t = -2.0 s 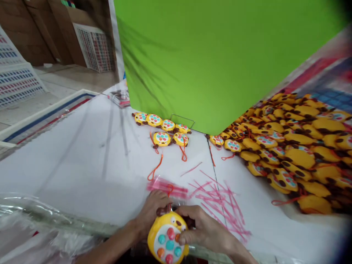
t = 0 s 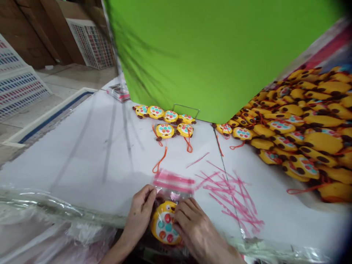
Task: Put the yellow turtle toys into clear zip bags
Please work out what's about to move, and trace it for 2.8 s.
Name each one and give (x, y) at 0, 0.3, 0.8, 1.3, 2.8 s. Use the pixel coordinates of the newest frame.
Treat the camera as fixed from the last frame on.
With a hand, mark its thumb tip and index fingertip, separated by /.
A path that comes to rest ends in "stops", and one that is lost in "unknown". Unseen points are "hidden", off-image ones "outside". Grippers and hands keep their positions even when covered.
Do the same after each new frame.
yellow turtle toy: (167, 223) (166, 222) (168, 228) (169, 233) (171, 228)
clear plastic bag: (169, 219) (168, 223) (167, 226) (167, 228) (170, 223)
left hand: (157, 190)/(160, 199) (155, 189)/(157, 197) (154, 190)/(157, 198) (156, 197)/(163, 199) (155, 199)/(155, 202)
right hand: (175, 222)/(172, 224) (174, 221)/(173, 219) (174, 210)/(175, 216) (162, 199)/(159, 199) (187, 200)/(188, 200)

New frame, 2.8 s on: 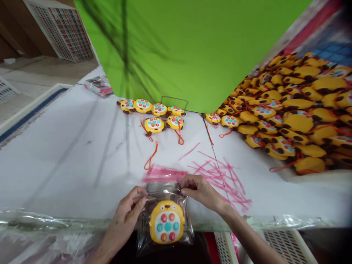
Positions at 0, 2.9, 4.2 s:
yellow turtle toy: (154, 125) (173, 141) (172, 179)
left hand: (148, 196)/(148, 199) (166, 211)/(168, 199) (164, 192)/(169, 189)
right hand: (181, 192)/(182, 192) (177, 138)/(174, 147) (179, 185)/(171, 181)

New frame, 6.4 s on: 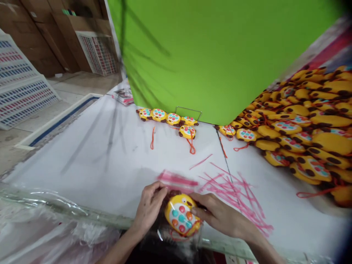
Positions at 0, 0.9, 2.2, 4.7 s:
yellow turtle toy: (182, 215) (177, 233) (176, 231) hidden
left hand: (168, 188)/(170, 196) (163, 189)/(166, 194) (160, 197)/(161, 201) unknown
right hand: (190, 207)/(182, 204) (179, 208)/(180, 212) (243, 204)/(240, 184) (198, 124)/(196, 127)

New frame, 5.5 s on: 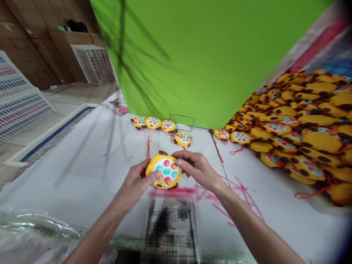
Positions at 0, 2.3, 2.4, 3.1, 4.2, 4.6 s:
yellow turtle toy: (164, 172) (174, 247) (175, 202) (176, 202) (172, 233) (170, 247)
clear plastic bag: (171, 227) (171, 227) (171, 227) (173, 240) (173, 235) (169, 239)
left hand: (162, 171)/(164, 162) (177, 208)/(179, 210) unknown
right hand: (174, 162)/(170, 161) (192, 224)/(190, 227) (196, 202)/(193, 203) (195, 199)/(192, 199) (181, 220)/(178, 220) (177, 223)/(177, 227)

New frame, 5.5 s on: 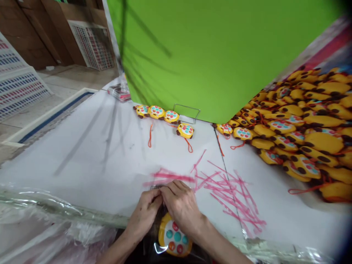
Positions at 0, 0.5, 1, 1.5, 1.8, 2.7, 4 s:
yellow turtle toy: (175, 235) (176, 233) (177, 231) (177, 232) (178, 236) (175, 233) (57, 82)
clear plastic bag: (172, 227) (175, 226) (177, 222) (176, 220) (177, 225) (175, 224) (57, 76)
left hand: (164, 194)/(172, 196) (167, 193)/(172, 197) (164, 196)/(167, 201) (164, 197)/(165, 201) (165, 199)/(167, 205) (164, 200)/(164, 204) (149, 196)/(150, 187)
right hand: (163, 193)/(162, 196) (179, 194)/(176, 196) (210, 183)/(208, 184) (249, 202)/(245, 193) (188, 213)/(182, 213) (193, 207)/(194, 207) (195, 136)/(194, 136)

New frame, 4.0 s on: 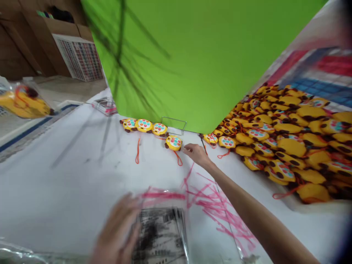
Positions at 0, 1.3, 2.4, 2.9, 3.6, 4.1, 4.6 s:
yellow turtle toy: (174, 143) (164, 169) outside outside (166, 196) (165, 212) (164, 227)
clear plastic bag: (161, 231) (161, 231) (161, 231) (161, 231) (161, 231) outside outside
left hand: (135, 226)/(136, 213) (161, 218)/(165, 219) (164, 222)/(174, 215) (155, 229)/(162, 211) (161, 229)/(165, 229) (144, 227)/(147, 227) (147, 212)/(147, 224)
right hand: (183, 149)/(183, 149) (180, 164)/(176, 165) (173, 260)/(167, 263) (181, 228)/(178, 234) (183, 208)/(180, 205) (185, 213)/(181, 213) (183, 215)/(180, 222)

